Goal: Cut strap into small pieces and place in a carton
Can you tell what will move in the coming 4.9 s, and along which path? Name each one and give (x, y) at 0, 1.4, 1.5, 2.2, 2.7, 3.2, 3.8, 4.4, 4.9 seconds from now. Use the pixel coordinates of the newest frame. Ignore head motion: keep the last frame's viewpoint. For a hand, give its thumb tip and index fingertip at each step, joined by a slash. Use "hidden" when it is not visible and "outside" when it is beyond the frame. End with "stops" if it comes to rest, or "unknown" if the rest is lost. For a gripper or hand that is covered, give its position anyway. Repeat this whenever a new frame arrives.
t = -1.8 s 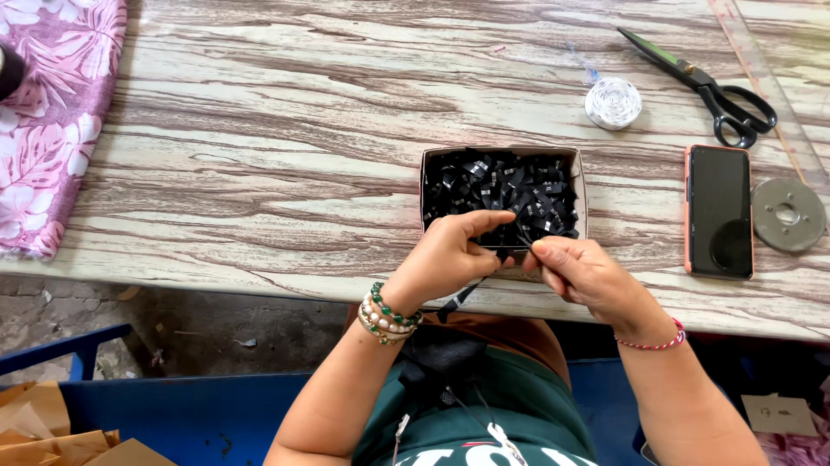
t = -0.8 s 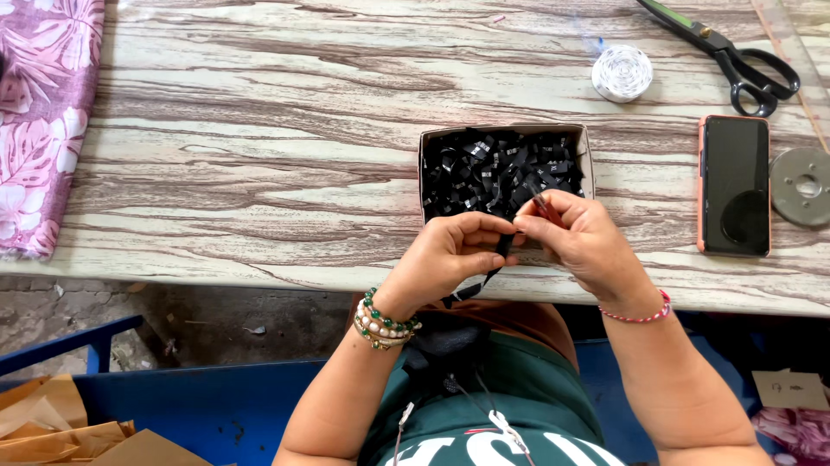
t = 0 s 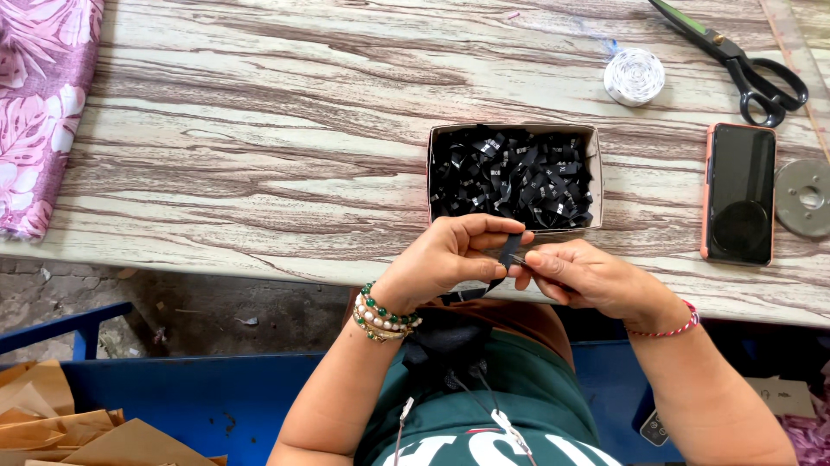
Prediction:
black label strap: (504, 263) (519, 238) (518, 240) (503, 260) (507, 264) (505, 261) (468, 277) (492, 259) (505, 253)
small red thread snips: (530, 263) (556, 224) (550, 227) (540, 253) (526, 265) (528, 253) (552, 221) (539, 218) (545, 204)
left hand: (508, 272)/(524, 225) (507, 245)/(530, 186) (510, 251)/(533, 184) (505, 273)/(517, 229) (506, 278)/(523, 235) (506, 268)/(525, 223) (495, 235)/(516, 175) (497, 253)/(516, 186) (514, 265)/(521, 218)
right hand: (528, 249)/(532, 291) (545, 232)/(534, 238) (526, 243)/(523, 239) (544, 236)/(549, 282) (519, 245)/(536, 294) (532, 242)/(528, 280) (552, 228)/(536, 239) (517, 232)/(517, 228) (521, 224)/(523, 226)

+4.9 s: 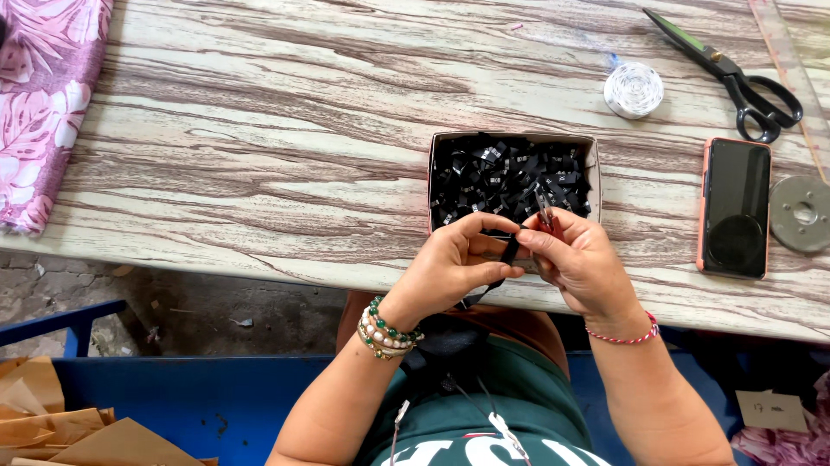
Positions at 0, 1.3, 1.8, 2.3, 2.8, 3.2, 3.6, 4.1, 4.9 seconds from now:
black label strap: (506, 259) (501, 268) (503, 269) (508, 266) (513, 259) (481, 284) (504, 266) stops
small red thread snips: (546, 212) (521, 269) (521, 272) (525, 268) (530, 244) (555, 236) (549, 225) (552, 230) (525, 271)
left hand: (514, 271)/(522, 225) (503, 285)/(519, 236) (507, 287)/(524, 240) (512, 287)/(530, 238) (517, 272)/(538, 219) (513, 266)/(524, 192) (508, 270)/(523, 209) (501, 278)/(516, 237) (504, 287)/(521, 242)
right hand: (522, 231)/(524, 233) (515, 252)/(540, 304) (518, 263)/(526, 298) (522, 260)/(523, 293) (537, 247)/(534, 281) (547, 247)/(539, 252) (525, 240)/(525, 239) (546, 238)/(540, 252) (518, 259)/(535, 299)

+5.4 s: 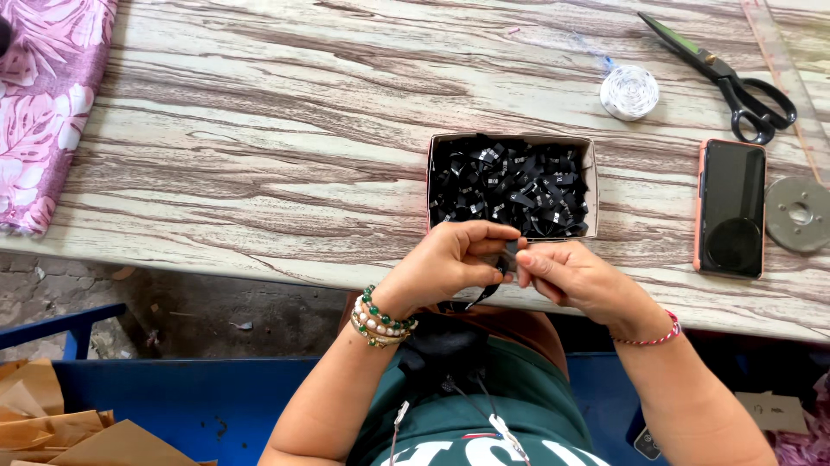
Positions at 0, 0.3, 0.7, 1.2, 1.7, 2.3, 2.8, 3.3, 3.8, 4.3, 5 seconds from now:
black label strap: (502, 267) (488, 273) (494, 272) (497, 267) (495, 271) (497, 274) (500, 269) (470, 286) (495, 270) (495, 266) (497, 275)
small red thread snips: (521, 259) (536, 233) (535, 232) (543, 213) (528, 265) (516, 270) (517, 272) (540, 241) (542, 223) (550, 219) (519, 271)
left hand: (504, 277)/(523, 232) (499, 257)/(516, 209) (502, 256)/(520, 199) (504, 263)/(516, 233) (502, 283)/(515, 237) (497, 291)/(516, 243) (502, 288)/(521, 240) (502, 247)/(523, 199) (504, 260)/(519, 200) (502, 274)/(513, 233) (499, 285)/(517, 239)
right hand: (524, 251)/(522, 286) (543, 239)/(531, 259) (512, 244)/(511, 243) (518, 225)/(519, 225) (533, 258)/(541, 295) (511, 254)/(540, 306) (515, 261)/(520, 294) (547, 239)/(538, 270) (517, 235)/(516, 233) (542, 233)/(536, 247) (514, 257)/(527, 299)

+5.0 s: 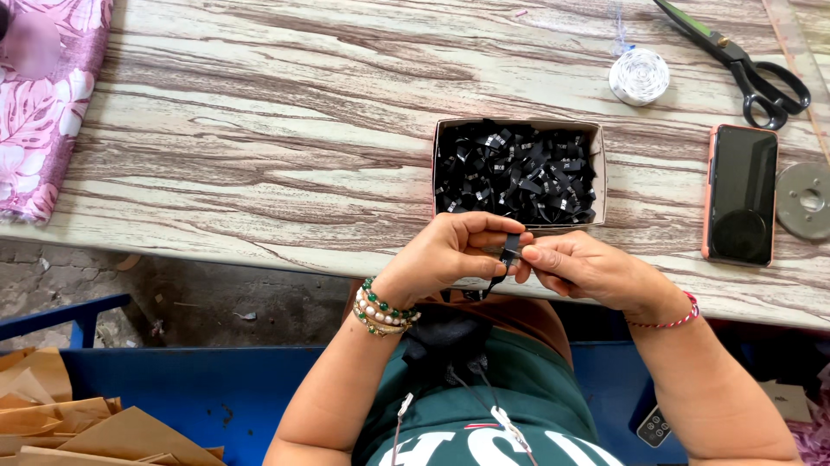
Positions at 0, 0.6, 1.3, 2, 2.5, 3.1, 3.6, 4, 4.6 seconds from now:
black label strap: (506, 261) (512, 252) (512, 256) (484, 271) (507, 257) (511, 250) (510, 254) (512, 256) (482, 273)
small red thread snips: (528, 258) (530, 249) (529, 249) (562, 226) (554, 222) (561, 207) (534, 253) (530, 258) (551, 226)
left hand: (508, 271)/(527, 225) (513, 263)/(535, 217) (512, 267)/(534, 220) (502, 237)/(525, 172) (512, 245)/(534, 173) (513, 259)/(530, 221) (512, 270)/(527, 224) (512, 271)/(528, 228) (509, 234)/(530, 186)
right hand: (523, 243)/(536, 286) (531, 236)/(531, 274) (528, 240)/(529, 275) (573, 223)/(559, 251) (527, 236)/(524, 232) (558, 215)/(547, 233) (527, 235)/(548, 287) (527, 245)/(527, 279) (561, 224)/(549, 254)

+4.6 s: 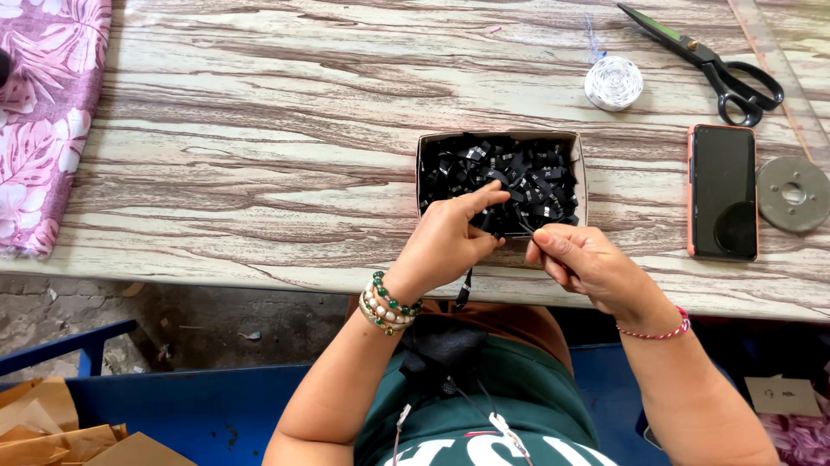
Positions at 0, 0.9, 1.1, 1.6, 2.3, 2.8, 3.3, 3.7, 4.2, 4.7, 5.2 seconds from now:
black label strap: (467, 282) (485, 266) (486, 267) (490, 271) (470, 291) (499, 250) (495, 264) (490, 265) (492, 267) (490, 272) (470, 278)
small red thread snips: (533, 233) (542, 239) (520, 267) (508, 268) (535, 233) (538, 229) (537, 210) (528, 256) (513, 263) (508, 266) (535, 231)
left hand: (491, 243)/(509, 195) (488, 271)/(501, 236) (488, 277)/(503, 237) (489, 280)/(506, 241) (497, 246)/(517, 200) (501, 249)/(521, 181) (500, 266)/(514, 232) (495, 273)/(507, 230) (495, 278)/(508, 233) (494, 278)/(509, 234) (499, 243)/(517, 199)
right hand: (542, 230)/(533, 260) (543, 231)/(534, 259) (522, 253)/(532, 292) (498, 251)/(528, 297) (547, 231)/(538, 262) (517, 243)/(514, 236) (515, 220)/(515, 222) (535, 244)/(528, 277) (503, 244)/(529, 295) (510, 252)/(516, 288) (547, 226)/(538, 260)

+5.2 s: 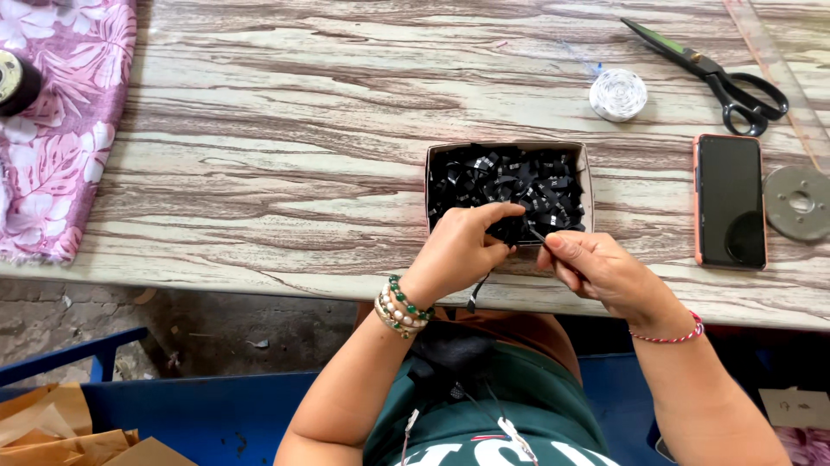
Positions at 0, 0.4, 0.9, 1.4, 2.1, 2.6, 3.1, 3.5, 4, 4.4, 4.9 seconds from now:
black label strap: (479, 285) (496, 276) (507, 273) (505, 275) (503, 281) (507, 279) (504, 282) (498, 285) (514, 256) (510, 266) (503, 263)
small red thread snips: (542, 239) (545, 234) (553, 219) (532, 270) (521, 269) (532, 269) (526, 270) (533, 248) (547, 239) (546, 225) (536, 260)
left hand: (507, 251)/(524, 208) (508, 256)/(527, 199) (509, 275)/(520, 245) (510, 286)/(518, 244) (510, 285)/(521, 245) (512, 283)/(527, 239) (510, 288)/(526, 243) (509, 280)/(526, 232) (505, 253)/(524, 199) (508, 270)/(510, 224) (505, 281)/(513, 241)
right hand: (554, 234)/(545, 268) (522, 246)/(520, 243) (534, 231)/(533, 235) (532, 256)/(542, 301) (517, 261)/(523, 294) (530, 257)/(529, 293) (525, 263)/(527, 293) (539, 248)/(538, 280) (529, 250)/(527, 250) (522, 241)/(525, 240) (545, 256)/(536, 282)

